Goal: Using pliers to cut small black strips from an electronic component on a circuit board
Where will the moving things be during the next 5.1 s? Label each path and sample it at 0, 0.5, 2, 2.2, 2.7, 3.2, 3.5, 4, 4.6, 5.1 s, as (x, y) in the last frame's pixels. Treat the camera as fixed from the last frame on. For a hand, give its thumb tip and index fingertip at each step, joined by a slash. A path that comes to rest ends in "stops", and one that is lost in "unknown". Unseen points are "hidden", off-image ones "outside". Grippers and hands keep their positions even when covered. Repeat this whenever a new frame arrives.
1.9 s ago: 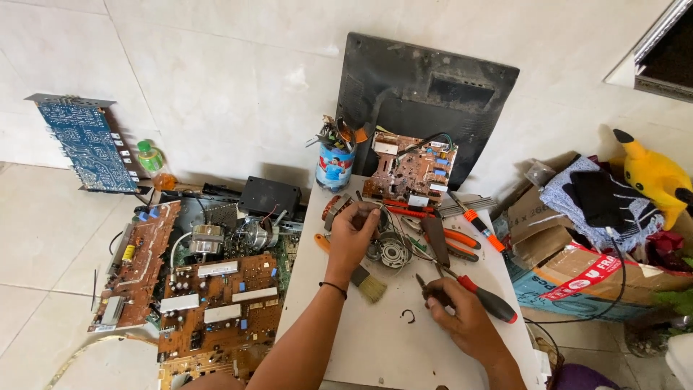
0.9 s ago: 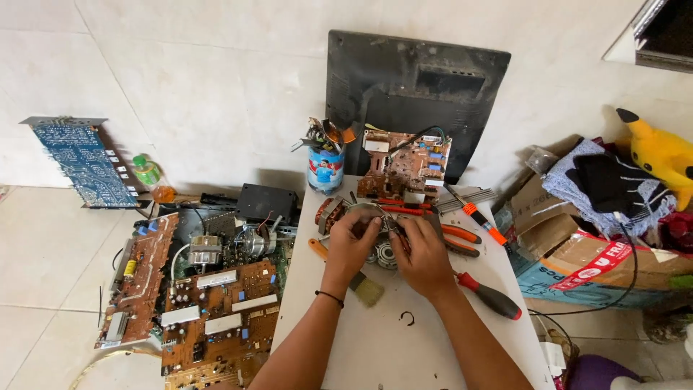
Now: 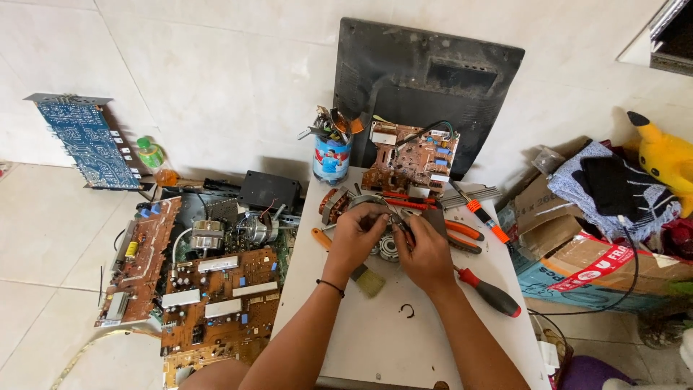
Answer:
right hand: (394, 224)/(403, 238) (398, 227)/(406, 241) (401, 230)/(407, 235) (402, 229)/(409, 242) (398, 233)/(408, 252) (399, 228)/(406, 233) (400, 229)/(406, 232) (403, 232)/(412, 245) (400, 230)/(408, 252) (402, 231)/(408, 238)

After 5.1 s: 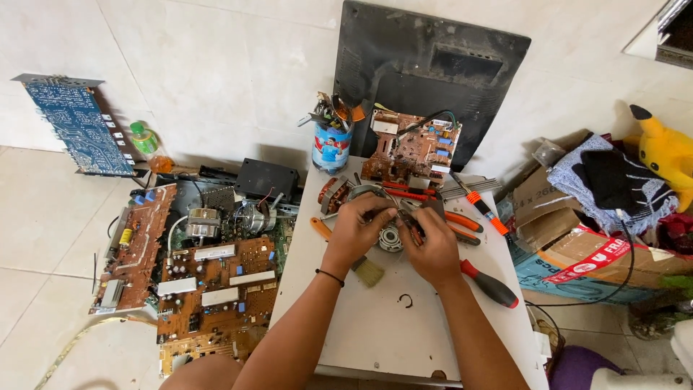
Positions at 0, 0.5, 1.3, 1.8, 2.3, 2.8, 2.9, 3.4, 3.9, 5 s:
right hand: (401, 220)/(406, 227) (405, 220)/(409, 231) (400, 219)/(413, 238) (400, 220)/(410, 232) (401, 218)/(409, 231) (403, 222)/(414, 239) (400, 225)/(413, 241) (390, 230)/(401, 247) (398, 221)/(410, 236) (400, 219)/(409, 234)

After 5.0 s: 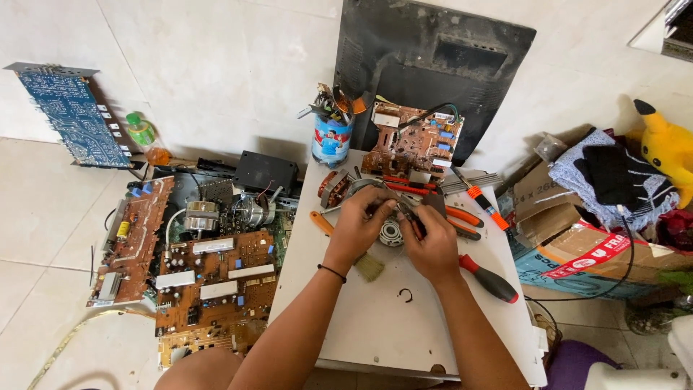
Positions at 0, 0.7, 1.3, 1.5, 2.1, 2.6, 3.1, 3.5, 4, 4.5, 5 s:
left hand: (392, 198)/(396, 197) (392, 201)/(395, 198) (397, 205)/(398, 202) (398, 205)/(397, 199) (391, 201)/(395, 211) (400, 208)/(396, 202) (393, 201)/(395, 213) (395, 204)/(396, 208) (396, 204)/(400, 205) (398, 206)/(398, 202) (404, 215)/(401, 206)

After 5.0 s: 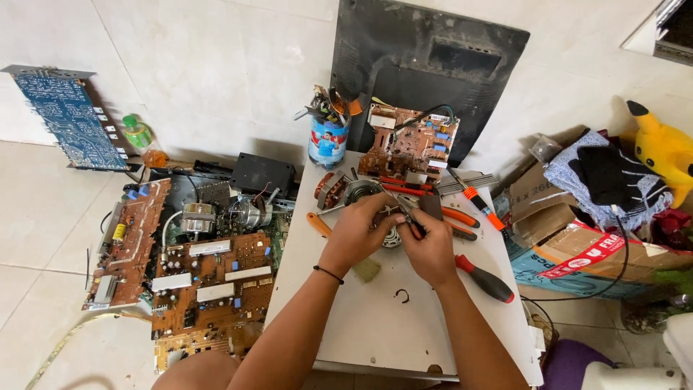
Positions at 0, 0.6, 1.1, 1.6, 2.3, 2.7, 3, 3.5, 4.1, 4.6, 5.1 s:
small red-handled cutting pliers: (412, 217) (416, 215) (420, 213) (420, 189) (399, 203) (399, 205) (400, 206) (402, 206) stops
bundle of thin motor wires with black sleeves: (388, 209) (385, 203) (379, 192) (380, 194) (382, 188) (381, 190) (383, 193) (384, 192) (383, 196) stops
left hand: (402, 216)/(398, 208) (400, 211)/(387, 202) (372, 188)/(373, 186) (366, 187)/(375, 189) (384, 191)/(383, 194) (385, 193)/(384, 195) stops
right hand: (401, 216)/(410, 239) (405, 212)/(414, 238) (411, 208)/(418, 226) (417, 197)/(423, 188) (398, 202)/(397, 199) (397, 204)/(398, 207) (397, 204)/(400, 212) (394, 206)/(403, 217) (399, 204)/(403, 215) (398, 207)/(404, 219) (391, 202)/(396, 221)

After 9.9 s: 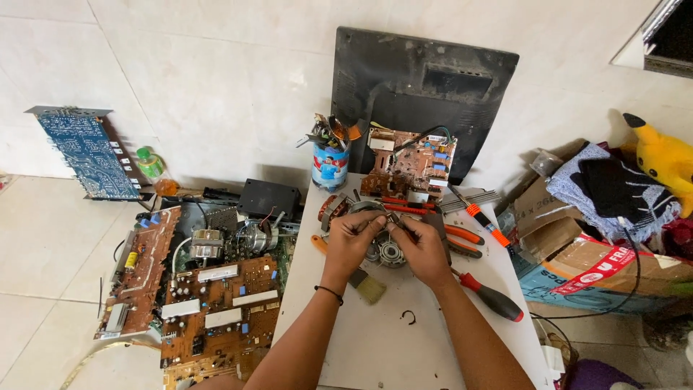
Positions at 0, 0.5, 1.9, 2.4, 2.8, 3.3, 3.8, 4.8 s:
small red-handled cutting pliers: (402, 226) (411, 227) (418, 219) (418, 221) (417, 220) (422, 219) stops
left hand: (382, 215)/(387, 211) (366, 205)/(370, 201) (390, 223)/(396, 221) (388, 222)/(390, 219) (390, 224)/(388, 220) (391, 223)/(388, 220) (384, 217)/(385, 218) (389, 222)/(387, 218)
right hand: (390, 222)/(396, 243) (399, 218)/(401, 236) (405, 219)/(398, 221) (402, 219)/(397, 223) (403, 220)/(399, 222) (405, 218)/(401, 220) (402, 222)/(399, 212) (403, 221)/(399, 219)

